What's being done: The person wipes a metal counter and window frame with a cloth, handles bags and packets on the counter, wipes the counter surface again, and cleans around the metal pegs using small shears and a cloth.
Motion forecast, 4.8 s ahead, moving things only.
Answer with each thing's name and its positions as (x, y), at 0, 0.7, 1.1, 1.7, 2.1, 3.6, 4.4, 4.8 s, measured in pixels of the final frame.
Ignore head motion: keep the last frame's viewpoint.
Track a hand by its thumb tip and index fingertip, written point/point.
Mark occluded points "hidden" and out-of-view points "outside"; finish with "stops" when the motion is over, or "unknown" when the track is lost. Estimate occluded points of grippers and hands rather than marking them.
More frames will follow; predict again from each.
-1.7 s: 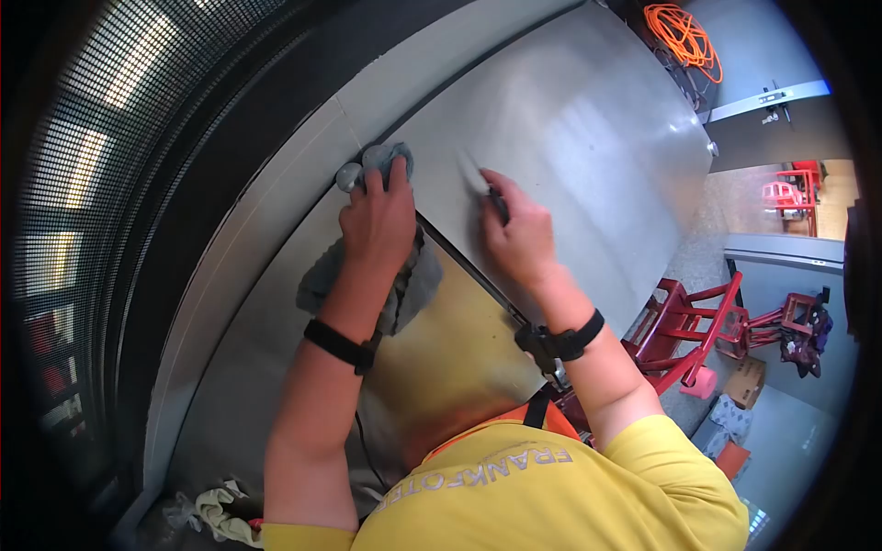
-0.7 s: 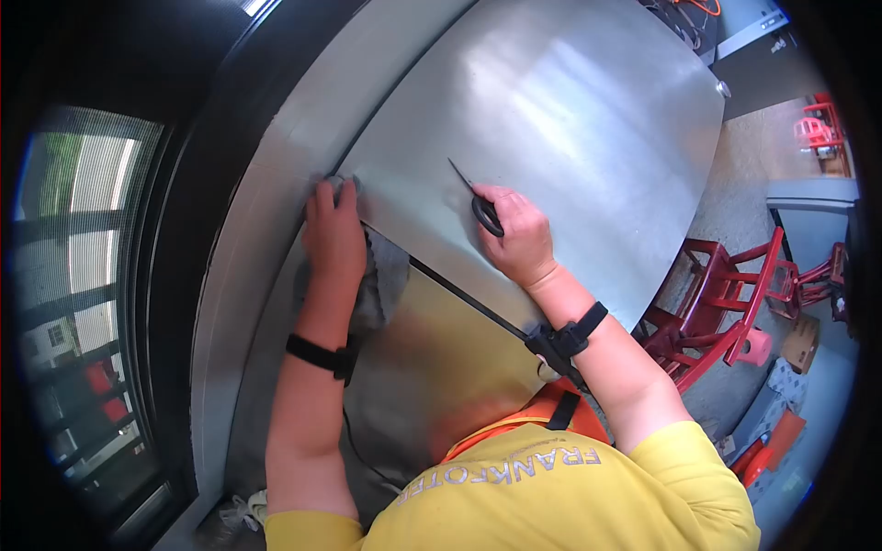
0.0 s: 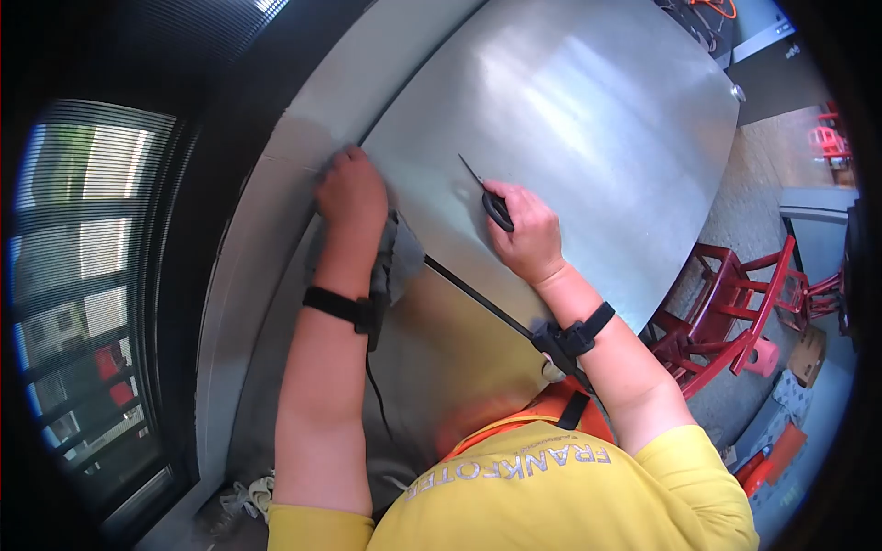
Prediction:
blue-gray cloth: (389, 255) (394, 259) (386, 286) (382, 270) (386, 258) (371, 241) (365, 233) (361, 246)
small black-handled shears: (491, 198) (487, 196) (491, 198) (455, 204) (452, 194) (391, 176) (389, 150) (381, 185)
left hand: (358, 167)/(351, 162) (366, 184)/(357, 176) (365, 219)/(356, 192) (363, 199)/(356, 189) (357, 183)/(350, 181) (379, 207)/(349, 182) (391, 216)/(357, 186) (380, 222)/(352, 193)
right hand: (493, 213)/(492, 187) (492, 212)/(491, 186) (494, 213)/(493, 187) (455, 218)/(452, 196) (457, 205)/(449, 184) (382, 181)/(382, 175) (380, 161)/(376, 161) (375, 192)/(371, 175)

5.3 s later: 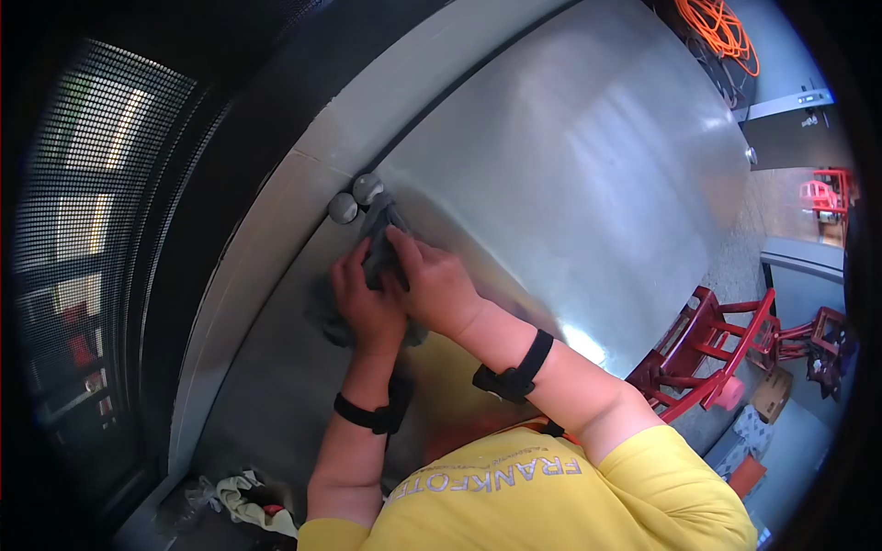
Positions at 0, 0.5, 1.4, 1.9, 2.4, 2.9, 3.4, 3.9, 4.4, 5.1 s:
blue-gray cloth: (375, 269) (372, 281) (374, 290) (369, 292) (375, 290) (376, 296) (360, 253) (356, 161) (281, 302) (385, 62)
small black-handled shears: (395, 248) (402, 236) (437, 238) (432, 204) (433, 191) (510, 200) (520, 219) (523, 217) stops
left hand: (385, 269)/(366, 241) (380, 276)/(361, 248) (392, 274)/(373, 226) (399, 263)/(385, 215) (407, 267)/(391, 221) (401, 235)/(393, 216) (393, 175)/(386, 172) (367, 159)/(373, 126) (266, 289)/(267, 269) (359, 26)/outside
right hand: (387, 278)/(392, 225) (397, 243)/(393, 227) (443, 239)/(423, 220) (453, 211)/(425, 196) (455, 196)/(423, 186) (508, 209)/(488, 188) (529, 225)/(522, 205) (532, 225)/(526, 203) (532, 218)/(529, 200) (535, 222)/(532, 199)

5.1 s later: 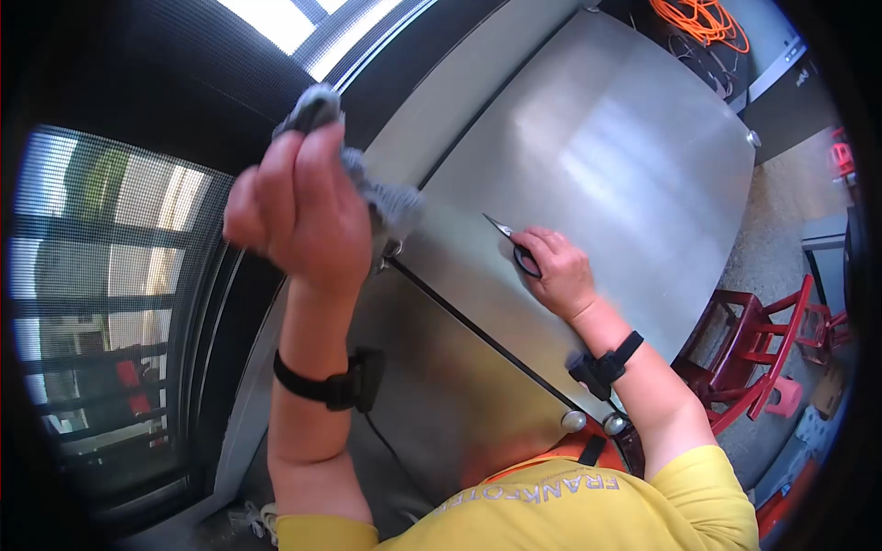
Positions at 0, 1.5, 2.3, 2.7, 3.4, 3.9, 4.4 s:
blue-gray cloth: (351, 165) (442, 254) (573, 437) (415, 353) (533, 481) (522, 443) (519, 447)
small black-handled shears: (517, 248) (689, 283) (719, 378) (650, 361) (610, 349) (641, 388) (626, 501)
left hand: (333, 144)/(339, 118) (453, 241)/(454, 212) (544, 418)/(580, 397) (395, 332)/(372, 314) (521, 471)/(533, 462) (533, 448)/(532, 438) (566, 441)/(556, 433)
right hand: (527, 256)/(519, 236) (691, 290)/(690, 272) (717, 384)/(719, 363) (645, 372)/(650, 350) (602, 378)/(609, 347) (637, 399)/(641, 376) (622, 507)/(627, 493)

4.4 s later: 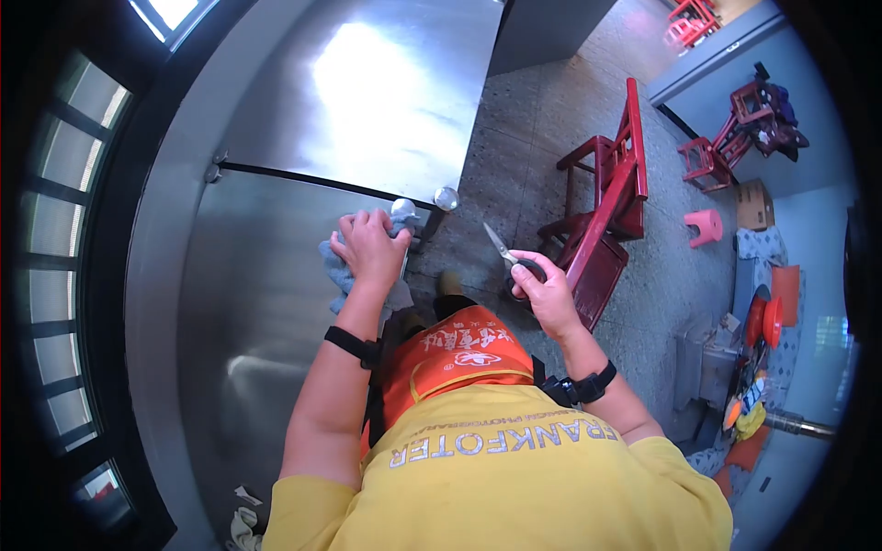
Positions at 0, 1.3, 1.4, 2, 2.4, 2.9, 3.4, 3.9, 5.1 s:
small black-handled shears: (514, 262) (431, 233) (435, 235) (460, 244) (465, 248) (435, 237) (434, 235) (434, 238) (416, 247)
right hand: (514, 267)/(509, 254) (445, 244)/(417, 224) (453, 244)/(423, 225) (478, 262)/(460, 237) (479, 265)/(466, 241) (452, 248)/(429, 230) (458, 249)/(431, 228) (453, 252)/(426, 232) (424, 271)/(410, 238)

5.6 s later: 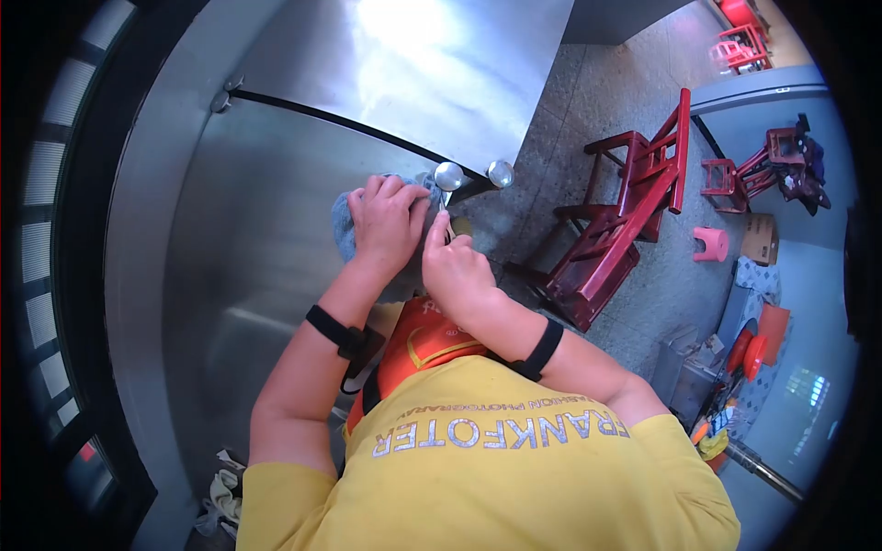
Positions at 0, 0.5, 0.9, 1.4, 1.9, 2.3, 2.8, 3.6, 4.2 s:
blue-gray cloth: (375, 220) (366, 218) (374, 210) (375, 219) (375, 221) (368, 239) (372, 212) (440, 193) (500, 262)
small black-handled shears: (445, 220) (437, 216) (431, 186) (467, 250) (497, 248) (501, 246) (535, 256) (580, 289) (588, 250)
left hand: (426, 206)/(424, 200) (421, 194)/(417, 188) (417, 174)/(410, 170) (414, 167)/(409, 162) (408, 175)/(413, 170) (427, 224)/(434, 220) (403, 197)/(394, 160) (494, 182)/(490, 166) (501, 220)/(499, 213)
right hand: (441, 255)/(448, 212) (427, 245)/(439, 202) (432, 211)/(435, 171) (483, 275)/(465, 238) (506, 267)/(493, 231) (508, 268)/(498, 235) (540, 273)/(533, 240) (585, 304)/(581, 282) (594, 266)/(587, 245)

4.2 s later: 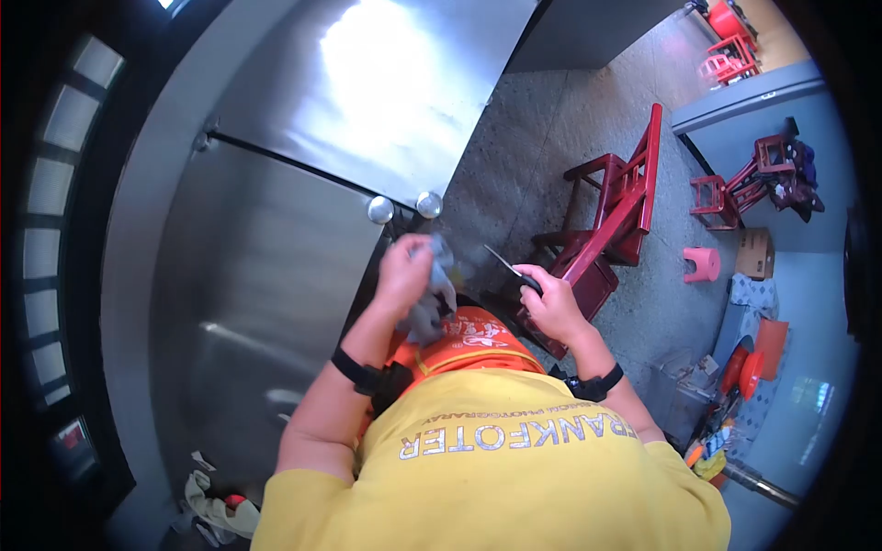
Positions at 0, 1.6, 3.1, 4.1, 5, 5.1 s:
blue-gray cloth: (431, 289) (298, 246) (302, 247) hidden (302, 245) (301, 246)
small black-handled shears: (520, 275) (403, 254) (406, 247) (418, 251) (404, 245) (412, 248)
left hand: (430, 249)/(432, 243) (279, 220)/(274, 208) (280, 220)/(275, 206) unknown
right hand: (526, 291)/(519, 271) (400, 243)/(398, 245) (399, 239)/(396, 247) (419, 216)/(410, 248) (405, 210)/(401, 245) (412, 213)/(407, 246)

